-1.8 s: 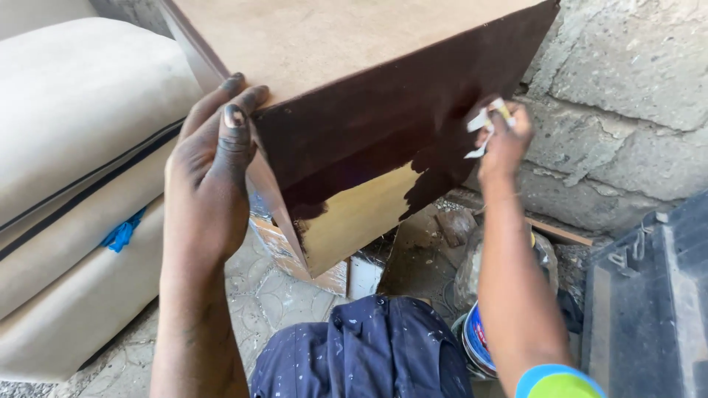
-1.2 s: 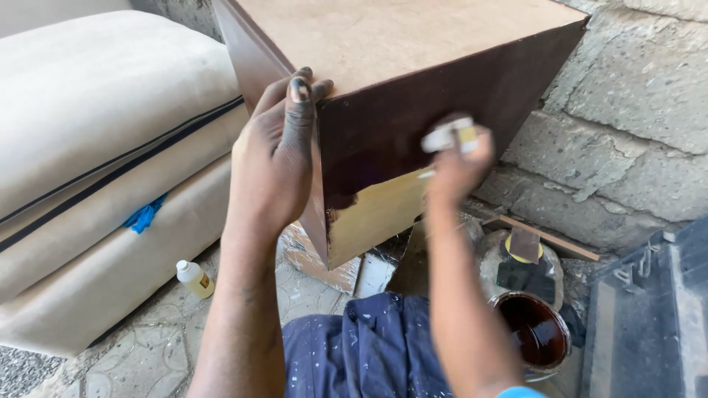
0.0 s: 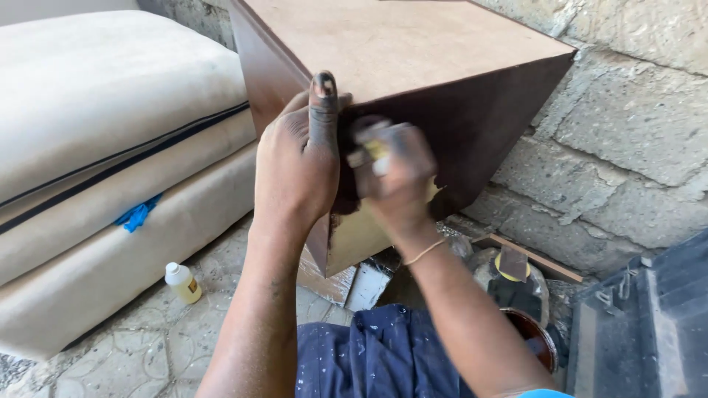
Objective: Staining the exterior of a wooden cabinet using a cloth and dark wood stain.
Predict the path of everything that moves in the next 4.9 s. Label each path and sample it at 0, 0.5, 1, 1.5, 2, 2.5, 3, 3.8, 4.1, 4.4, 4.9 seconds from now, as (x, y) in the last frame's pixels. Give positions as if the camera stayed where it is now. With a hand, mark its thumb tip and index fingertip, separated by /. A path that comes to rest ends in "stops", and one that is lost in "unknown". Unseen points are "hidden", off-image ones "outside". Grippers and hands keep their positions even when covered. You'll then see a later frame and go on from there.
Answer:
white and yellow staining cloth pad: (372, 142) (353, 201) (332, 238) (439, 282) (483, 336) (473, 339) (483, 337) (472, 332) (468, 332) (477, 335) (479, 336)
blue can of dark wood stain: (529, 343) (529, 343) (529, 343) (529, 343) (487, 323) (486, 317) (484, 316) (483, 315) stops
left hand: (324, 85)/(348, 118) (278, 117)/(321, 77) (280, 164)/(317, 120) (355, 257)/(368, 259) (461, 313)/(467, 313) (458, 316)/(463, 324) (457, 325)/(463, 330) (452, 321)/(455, 319) (449, 323)/(455, 320) stops
right hand: (351, 144)/(359, 135) (344, 203)/(347, 193) (323, 240)/(329, 232) (429, 279)/(438, 275) (480, 334)/(483, 328) (483, 336)/(480, 329) (484, 320)/(483, 324) (473, 331)/(476, 328) (473, 332)/(472, 332) (477, 321)/(475, 327) (471, 325)/(477, 329)

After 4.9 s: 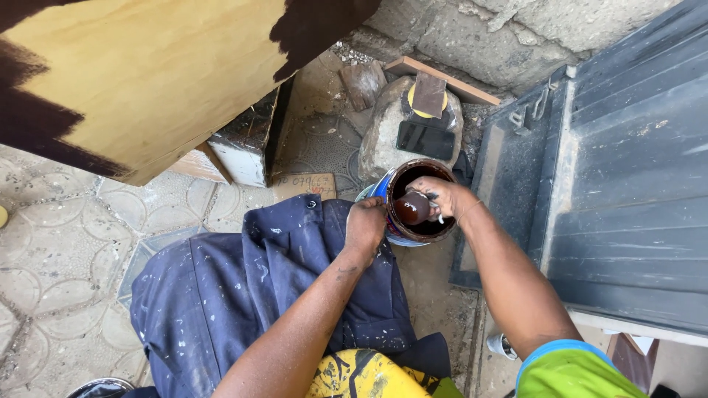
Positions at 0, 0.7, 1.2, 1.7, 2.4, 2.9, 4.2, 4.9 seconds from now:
white and yellow staining cloth pad: (417, 207) (428, 204) (429, 192) (317, 74) (179, 150) (126, 168) (167, 154) (313, 69)
blue can of dark wood stain: (418, 203) (417, 206) (451, 240) stops
left hand: (385, 208)/(391, 204) (389, 213)/(397, 208) (356, 212)/(359, 201) (132, 163)/(107, 120) outside/(88, 135) outside/(109, 141) outside/(119, 128) outside/(124, 127)
right hand: (409, 196)/(415, 199) (422, 190)/(437, 193) (427, 169)/(425, 175) (319, 64)/(330, 55) (173, 143)/(172, 138) (91, 167)/(110, 166) (154, 155)/(161, 144) (308, 62)/(311, 62)

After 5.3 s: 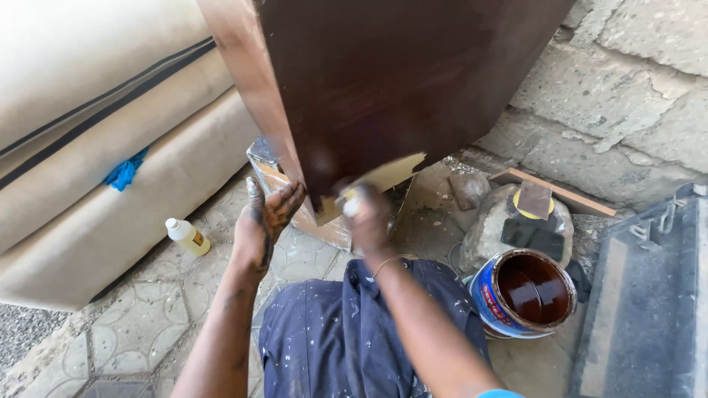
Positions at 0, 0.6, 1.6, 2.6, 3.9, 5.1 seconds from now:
white and yellow staining cloth pad: (347, 199) (325, 198) (328, 236) (488, 284) (489, 294) (498, 293)
blue can of dark wood stain: (524, 294) (524, 294) (524, 294) (504, 272) (503, 279) (500, 283)
left hand: (242, 178)/(297, 183) (245, 171)/(296, 179) (259, 218)/(289, 230) (473, 277)/(483, 274) (467, 288)/(469, 272) (465, 285)/(466, 272)
right hand: (339, 195)/(345, 193) (323, 194)/(326, 195) (325, 240)/(328, 234) (497, 280)/(493, 275) (481, 282)/(489, 287) (494, 280)/(499, 287)

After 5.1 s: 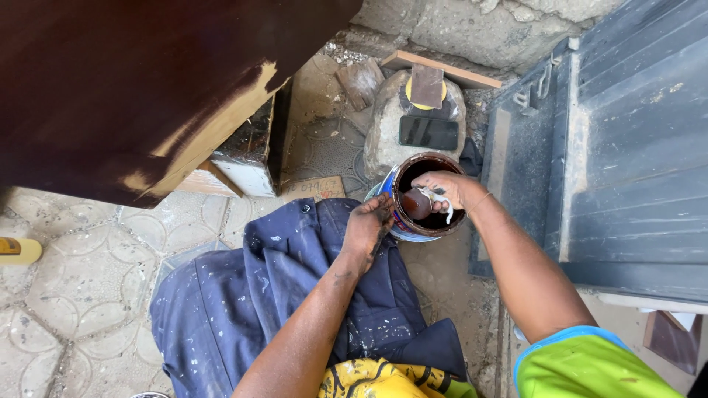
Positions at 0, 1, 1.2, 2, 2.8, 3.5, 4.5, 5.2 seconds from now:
white and yellow staining cloth pad: (423, 201) (274, 150) (308, 130) (323, 93) (321, 128) (293, 155) (249, 209) (310, 127)
blue can of dark wood stain: (423, 198) (437, 192) stops
wooden cabinet: (144, 72) (144, 72) outside (147, 8) (122, 6) (126, 89) (149, 72) (149, 72)
left hand: (389, 210)/(388, 193) (139, 165)/(172, 157) (139, 167)/(172, 158) (83, 133)/(151, 150) (113, 182)/(179, 179) (138, 189)/(189, 208) (156, 168)/(214, 187) (151, 185)/(200, 185)
right hand: (417, 190)/(422, 196) (284, 133)/(278, 130) (323, 113)/(315, 109) (335, 75)/(314, 71) (333, 120)/(330, 111) (289, 148)/(293, 149) (247, 200)/(248, 197) (322, 114)/(322, 114)

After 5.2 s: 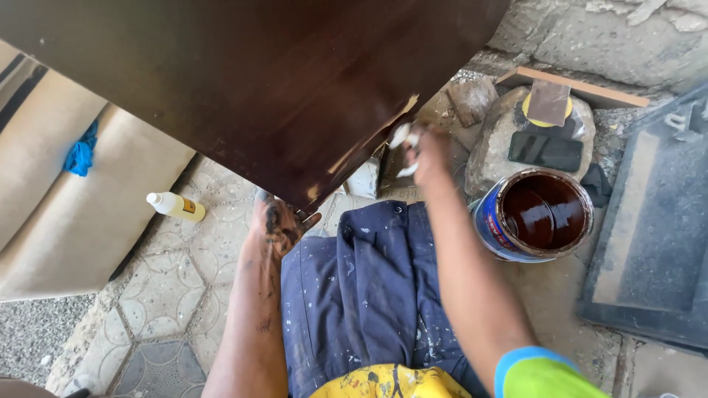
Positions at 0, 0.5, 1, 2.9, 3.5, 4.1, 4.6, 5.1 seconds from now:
white and yellow staining cloth pad: (404, 138) (399, 143) (322, 227) (356, 200) (334, 209) (330, 206) (336, 204) (313, 211)
left hand: (268, 176)/(303, 181) (265, 180)/(297, 181) (270, 170)/(301, 188) (285, 189)/(305, 204) (257, 171)/(304, 199) (264, 175)/(305, 181) (256, 185)/(281, 176) (274, 186)/(304, 194)
right hand: (417, 127)/(417, 127) (399, 136)/(404, 133) (317, 228)/(324, 222) (339, 201)/(341, 201) (329, 212)/(332, 212) (342, 189)/(345, 187) (331, 202)/(332, 201) (314, 203)/(315, 206)

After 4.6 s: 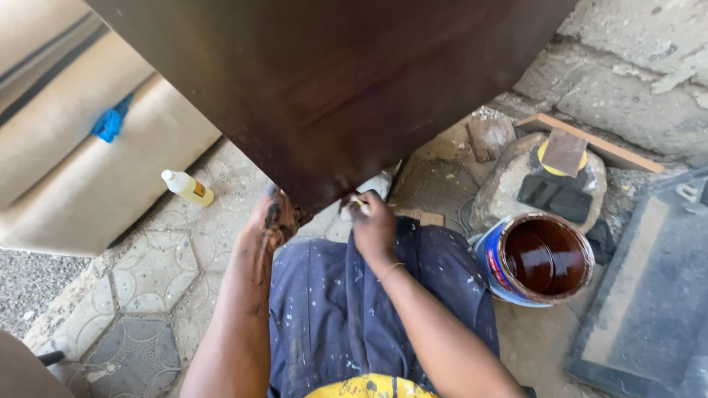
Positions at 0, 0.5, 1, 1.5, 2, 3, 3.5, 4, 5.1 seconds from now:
white and yellow staining cloth pad: (354, 205) (334, 206) (340, 206) (485, 219) (517, 243) (524, 266) (522, 261) (531, 264) (537, 248)
blue can of dark wood stain: (537, 260) (537, 260) (537, 260) (537, 260) (537, 260) (525, 252) (522, 256) (529, 255) (537, 266)
left hand: (278, 173)/(302, 169) (295, 177)/(322, 191) (279, 155)/(322, 185) (290, 216)/(320, 218) (461, 198)/(472, 185) (486, 255)/(493, 256) (483, 250)/(488, 248) (490, 252)/(496, 250) (488, 247)/(493, 257)
right hand: (349, 201)/(351, 201) (336, 198)/(337, 201) (333, 206)/(335, 207) (478, 213)/(493, 210) (518, 246)/(520, 237) (519, 253)/(518, 246) (516, 250)/(519, 254) (517, 248)/(522, 253) (551, 228)/(538, 229)

